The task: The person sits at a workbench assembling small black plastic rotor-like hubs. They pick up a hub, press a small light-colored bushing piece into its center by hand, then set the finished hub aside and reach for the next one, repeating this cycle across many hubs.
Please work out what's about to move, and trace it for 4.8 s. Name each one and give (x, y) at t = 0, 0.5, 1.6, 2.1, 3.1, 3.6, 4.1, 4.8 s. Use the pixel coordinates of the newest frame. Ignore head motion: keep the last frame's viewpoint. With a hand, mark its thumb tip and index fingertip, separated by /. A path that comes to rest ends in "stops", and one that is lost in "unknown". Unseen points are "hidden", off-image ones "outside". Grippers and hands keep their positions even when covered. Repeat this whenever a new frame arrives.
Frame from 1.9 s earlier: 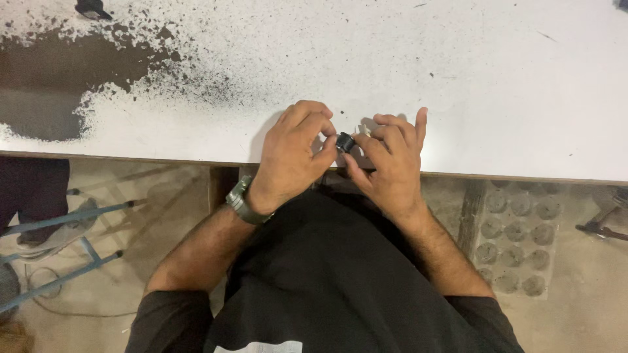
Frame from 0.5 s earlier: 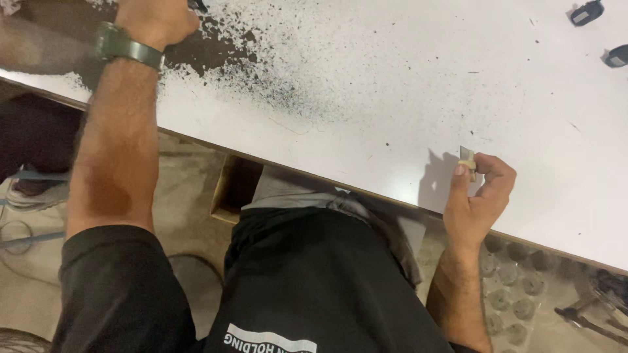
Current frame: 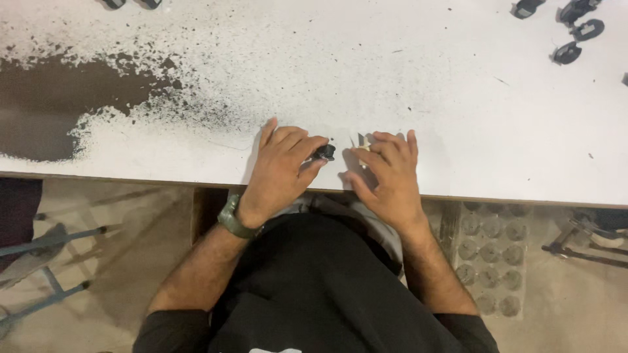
small blade with taped handle: (364, 147) (357, 151) (347, 185) (338, 181) (356, 152) (357, 158) (349, 189) (383, 156)
small black plastic bobbin: (325, 152) (342, 163) (333, 160) (328, 161) (341, 162) (343, 169) (340, 165) (368, 140)
left hand: (320, 165)/(323, 144) (332, 177)/(338, 163) (327, 171)/(325, 170) (321, 174)/(321, 168) (326, 168)/(325, 161) (328, 168)/(324, 163) (329, 177)/(323, 173) (345, 188)/(340, 183)
right hand: (354, 173)/(356, 153) (342, 178)/(349, 159) (341, 183)/(342, 176) (337, 181)/(336, 179) (339, 175)/(348, 159) (340, 183)/(347, 166) (345, 186)/(349, 180) (381, 160)/(382, 152)

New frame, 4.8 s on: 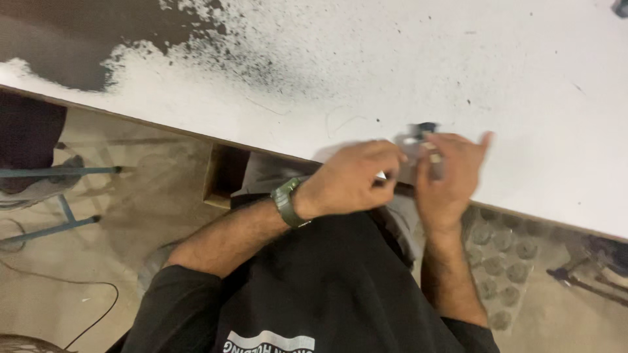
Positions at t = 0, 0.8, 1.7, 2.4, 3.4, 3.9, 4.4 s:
small blade with taped handle: (432, 153) (461, 136) (404, 130) (410, 150) (387, 177) (381, 167) (382, 175)
small black plastic bobbin: (423, 132) outside stops
small black plastic bobbin: hidden (278, 37) (396, 152) (387, 151) (383, 151) stops
left hand: (384, 180)/(380, 174) (281, 50)/(285, 32) (360, 163)/(360, 156) (364, 164)/(366, 153) (364, 162)/(365, 155) (362, 160)/(363, 153) (355, 161)/(357, 151)
right hand: (428, 157)/(432, 148) (456, 150)/(456, 141) (375, 163)/(388, 144) (384, 168)/(395, 157) (380, 173)/(385, 170) (380, 171)/(380, 171) (381, 172)/(378, 167)

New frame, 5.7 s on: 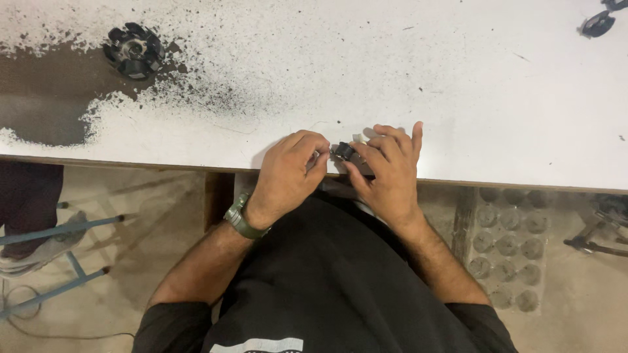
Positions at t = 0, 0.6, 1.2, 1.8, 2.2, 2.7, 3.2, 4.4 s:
small blade with taped handle: (359, 139) (353, 167) (394, 132) (320, 173) (357, 135) (356, 143) (353, 152) (347, 154)
small black plastic bobbin: (343, 151) (346, 150) (391, 116) (513, 37) stops
black rotor-like hub with metal center: (133, 51) (133, 51) (133, 51) (128, 47) (224, 96) (325, 147) stops
left hand: (327, 155)/(326, 148) (331, 159)/(322, 156) (339, 171)/(338, 166) (163, 59)/outside (247, 128)/(204, 50) (337, 155)/(320, 136) (328, 150)/(320, 138) (325, 146)/(318, 145)
right hand: (348, 166)/(353, 146) (347, 169)/(350, 157) (388, 138)/(388, 127) (315, 177)/(312, 168) (354, 141)/(360, 126) (350, 145)/(354, 134) (348, 154)/(354, 142) (344, 154)/(341, 145)

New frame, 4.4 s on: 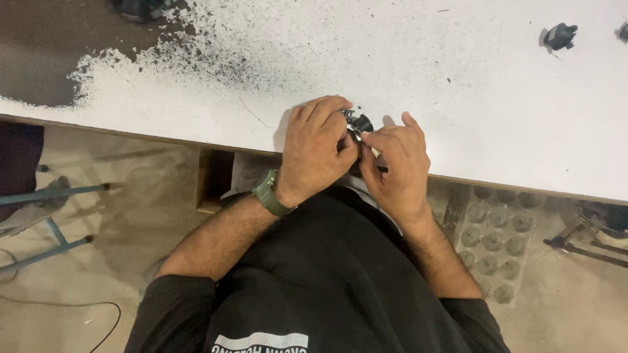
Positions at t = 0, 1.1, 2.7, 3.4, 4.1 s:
small blade with taped handle: (371, 147) (374, 148) (486, 115) (387, 132) (387, 127)
black rotor-like hub with metal center: (345, 135) (349, 144) (562, 62) stops
black rotor-like hub with metal center: (140, 6) (140, 6) outside (357, 135) (351, 139)
left hand: (346, 136)/(340, 135) (343, 132)/(346, 121) outside (359, 171)/(354, 98) (344, 245)/(346, 245)
right hand: (366, 146)/(366, 137) (367, 144)/(368, 136) (477, 122)/(490, 116) (384, 135)/(394, 124) (381, 131)/(390, 126)

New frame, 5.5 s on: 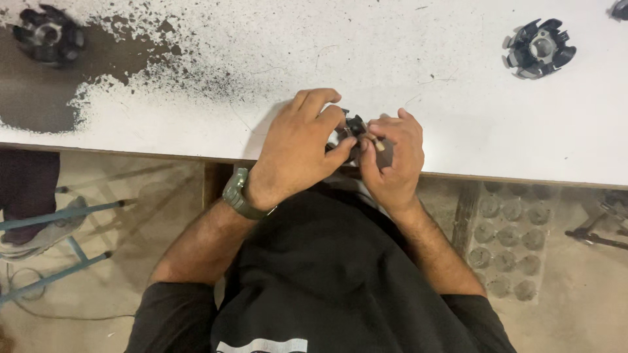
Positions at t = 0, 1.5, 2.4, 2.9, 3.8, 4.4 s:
small blade with taped handle: (374, 141) (366, 141) (369, 146) (366, 148) (472, 104) (371, 138)
black rotor-like hub with metal center: (342, 136) (343, 136) (342, 144) (343, 144) (493, 66) (493, 66)
black rotor-like hub with metal center: (48, 35) (48, 35) (48, 35) (48, 35) (86, 24) (304, 138)
left hand: (345, 142)/(337, 127) (340, 135)/(332, 133) (336, 130)/(335, 123) (331, 141)/(330, 125) (138, 40)/(98, 3) (350, 169)/(324, 109)
right hand: (365, 138)/(373, 128) (362, 141)/(362, 134) (362, 143)/(364, 136) (358, 144)/(359, 138) (469, 107)/(477, 99) (368, 139)/(372, 129)

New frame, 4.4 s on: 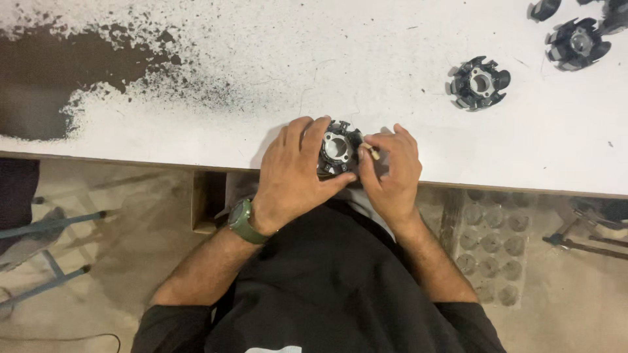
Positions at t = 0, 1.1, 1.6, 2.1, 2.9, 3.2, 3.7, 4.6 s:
small blade with taped handle: (370, 149) (367, 157) (372, 157) (369, 157) (372, 158) (369, 159) (365, 158) (488, 110)
black rotor-like hub with metal center: (336, 149) (345, 148) (346, 147) (342, 150) (350, 156) (347, 156) (342, 153) (454, 117)
black rotor-like hub with metal center: hidden hidden hidden (131, 41) (131, 41) (131, 41) (131, 41) (119, 32)
left hand: (350, 179)/(326, 121) (342, 151)/(338, 145) (342, 147)/(339, 138) (340, 143)/(332, 131) (346, 139)/(345, 131) (338, 147)/(338, 137) (333, 153)/(333, 137) (169, 41)/outside
right hand: (366, 150)/(371, 140) (360, 153)/(362, 146) (365, 154)/(368, 147) (364, 155)/(363, 147) (364, 153)/(368, 147) (361, 152)/(362, 148) (357, 153)/(359, 147) (483, 123)/(492, 112)

